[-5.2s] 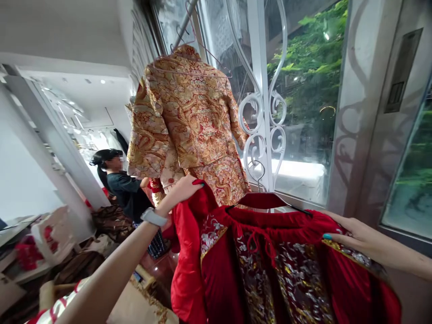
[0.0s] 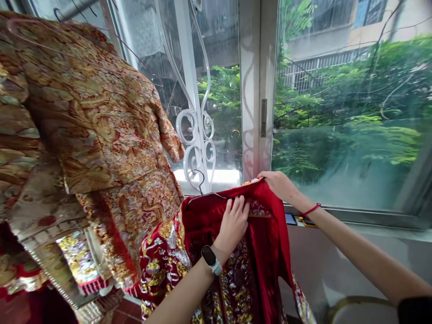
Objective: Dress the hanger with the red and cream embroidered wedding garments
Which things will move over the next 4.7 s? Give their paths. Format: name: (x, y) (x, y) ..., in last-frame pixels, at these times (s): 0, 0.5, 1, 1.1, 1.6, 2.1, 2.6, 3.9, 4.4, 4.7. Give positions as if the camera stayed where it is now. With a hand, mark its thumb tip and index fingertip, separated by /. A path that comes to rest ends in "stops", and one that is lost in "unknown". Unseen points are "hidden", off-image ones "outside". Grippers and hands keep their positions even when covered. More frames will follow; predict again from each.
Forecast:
red embroidered wedding jacket: (216, 257) (199, 257) (193, 258) (196, 259) (210, 257) (206, 263) (204, 278) (207, 274) (206, 279) (209, 271)
left hand: (247, 217)/(248, 201) (241, 225)/(245, 212) (228, 234)/(233, 222) (220, 240)/(222, 225) (211, 222)/(214, 219) (185, 247)/(163, 235) (207, 232)/(202, 213) (138, 303)/(124, 290) outside (208, 313)/(202, 310)
right hand: (268, 180)/(258, 183) (259, 237)/(258, 248) (242, 250)/(239, 250) (261, 223)/(260, 217) (250, 197)/(248, 198) (246, 195)/(245, 203) (245, 200)/(243, 206) (260, 225)/(255, 215) (269, 267)/(271, 262) (227, 290)/(232, 285)

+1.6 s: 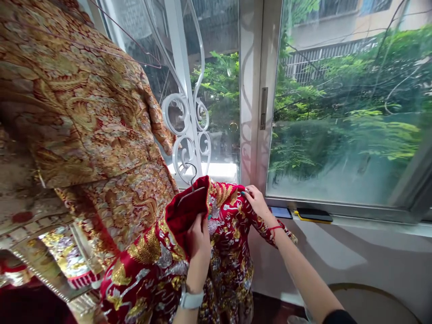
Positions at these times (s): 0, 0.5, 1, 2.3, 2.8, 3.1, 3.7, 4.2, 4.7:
red embroidered wedding jacket: (203, 252) (198, 260) (195, 275) (200, 269) (199, 273) (203, 265) (203, 264) (208, 273) (208, 267)
left hand: (204, 218)/(208, 214) (175, 245)/(151, 232) (198, 229)/(193, 209) (125, 301)/(112, 287) outside (201, 305)/(195, 303) (193, 292)/(190, 287) (227, 296)/(225, 275) (210, 298)/(212, 288)
right hand: (245, 192)/(243, 192) (241, 190)/(240, 198) (240, 195)/(237, 201) (254, 219)/(250, 209) (262, 261)/(265, 255) (220, 282)/(226, 278) (221, 266)/(224, 269) outside (224, 312)/(217, 308)

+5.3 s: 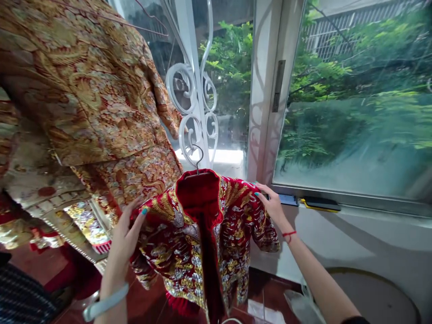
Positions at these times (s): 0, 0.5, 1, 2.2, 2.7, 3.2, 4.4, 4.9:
red embroidered wedding jacket: (206, 238) (204, 240) (204, 239) (199, 243) (211, 251) (212, 242) stops
left hand: (146, 212)/(142, 203) (142, 215)/(142, 209) (132, 218)/(124, 225) (223, 275)/(224, 266) (194, 307)/(197, 313) outside outside outside/(229, 319)
right hand: (258, 192)/(257, 188) (247, 176)/(243, 179) (245, 176)/(241, 177) (237, 286)/(230, 285) (245, 297)/(250, 313) (234, 318)/(236, 314) outside outside

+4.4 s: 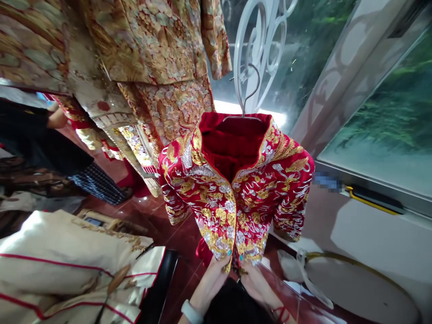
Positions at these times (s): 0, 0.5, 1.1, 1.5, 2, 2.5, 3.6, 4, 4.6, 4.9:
left hand: (232, 256)/(231, 249) (235, 258)/(234, 247) (234, 256)/(231, 245) (231, 256)/(227, 247) (230, 255)/(227, 248) (226, 255)/(224, 253) (227, 254)/(226, 250) (228, 259)/(225, 257) (224, 262)/(220, 264) (224, 253)/(229, 247)
right hand: (239, 261)/(234, 255) (239, 260)/(235, 254) (236, 257)/(233, 250) (233, 255)/(229, 246) (234, 252)/(231, 248) (228, 248)/(228, 257) (230, 255)/(235, 266) (231, 254)/(238, 263) (232, 255)/(233, 262) (231, 258)/(238, 263)

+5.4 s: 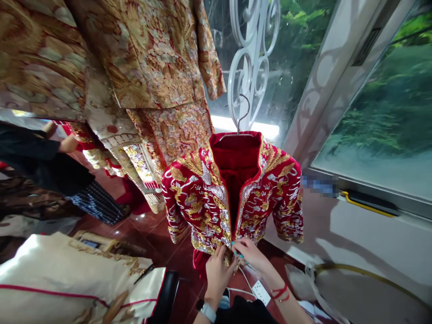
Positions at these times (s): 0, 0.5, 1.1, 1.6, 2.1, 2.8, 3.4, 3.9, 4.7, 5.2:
left hand: (231, 256)/(230, 252) (231, 238)/(232, 243) (231, 213)/(233, 216) (228, 215)/(229, 218) (165, 175)/(169, 178) (157, 196)/(154, 190) (185, 195)/(164, 182) (234, 196)/(240, 182) (274, 137)/(265, 141) (293, 151)/(286, 151)
right hand: (231, 245)/(236, 252) (232, 218)/(238, 227) (234, 201)/(239, 212) (241, 177)/(241, 192) (291, 167)/(289, 161) (280, 148)/(276, 149) (286, 169)/(289, 154) (288, 187)/(286, 176) (300, 150)/(300, 153) unknown

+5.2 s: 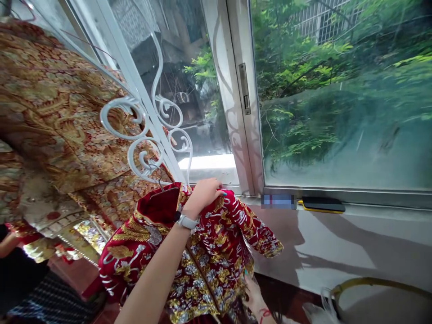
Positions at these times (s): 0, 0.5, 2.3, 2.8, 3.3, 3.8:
light wooden hanger with black bar: hidden hidden hidden hidden (161, 207) (146, 210)
left hand: (224, 191)/(220, 191) (194, 198)/(195, 188) unknown

